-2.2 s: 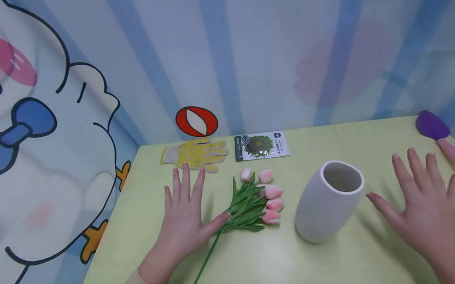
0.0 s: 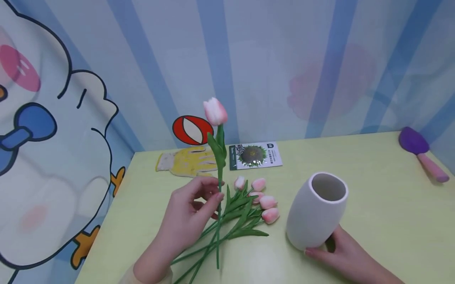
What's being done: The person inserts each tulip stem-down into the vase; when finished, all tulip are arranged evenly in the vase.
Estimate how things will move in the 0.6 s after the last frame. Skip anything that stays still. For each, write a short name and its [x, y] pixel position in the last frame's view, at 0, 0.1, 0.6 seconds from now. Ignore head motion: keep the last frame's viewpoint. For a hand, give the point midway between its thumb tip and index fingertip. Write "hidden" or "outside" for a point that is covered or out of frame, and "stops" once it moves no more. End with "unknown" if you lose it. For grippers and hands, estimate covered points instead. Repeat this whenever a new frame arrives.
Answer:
pink tulip: [220, 162] [221, 153] [225, 109]
left hand: [224, 188] [227, 183] [250, 152]

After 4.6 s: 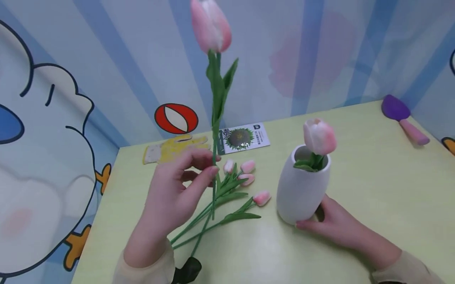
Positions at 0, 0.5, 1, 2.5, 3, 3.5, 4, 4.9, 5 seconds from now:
pink tulip: [217, 114] [182, 76] [179, 89] [299, 126] stops
pink tulip: [231, 183] [231, 183] [231, 183] [231, 183] [224, 186] [221, 184] [232, 148] [200, 70] [199, 80]
left hand: [216, 166] [222, 129] [247, 128] [211, 198] [205, 211] [204, 208] [219, 186] [248, 120] [248, 118]

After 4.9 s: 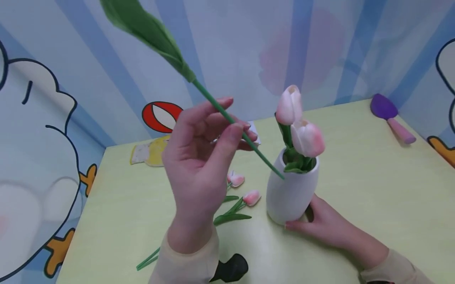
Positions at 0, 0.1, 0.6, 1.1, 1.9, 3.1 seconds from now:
pink tulip: [181, 67] [179, 77] [244, 86] [282, 123] [280, 136] [280, 136]
pink tulip: [227, 188] [227, 188] [227, 188] [227, 188] [227, 188] [211, 200]
left hand: [235, 120] [235, 118] [271, 133] [288, 150] [233, 163] [203, 210]

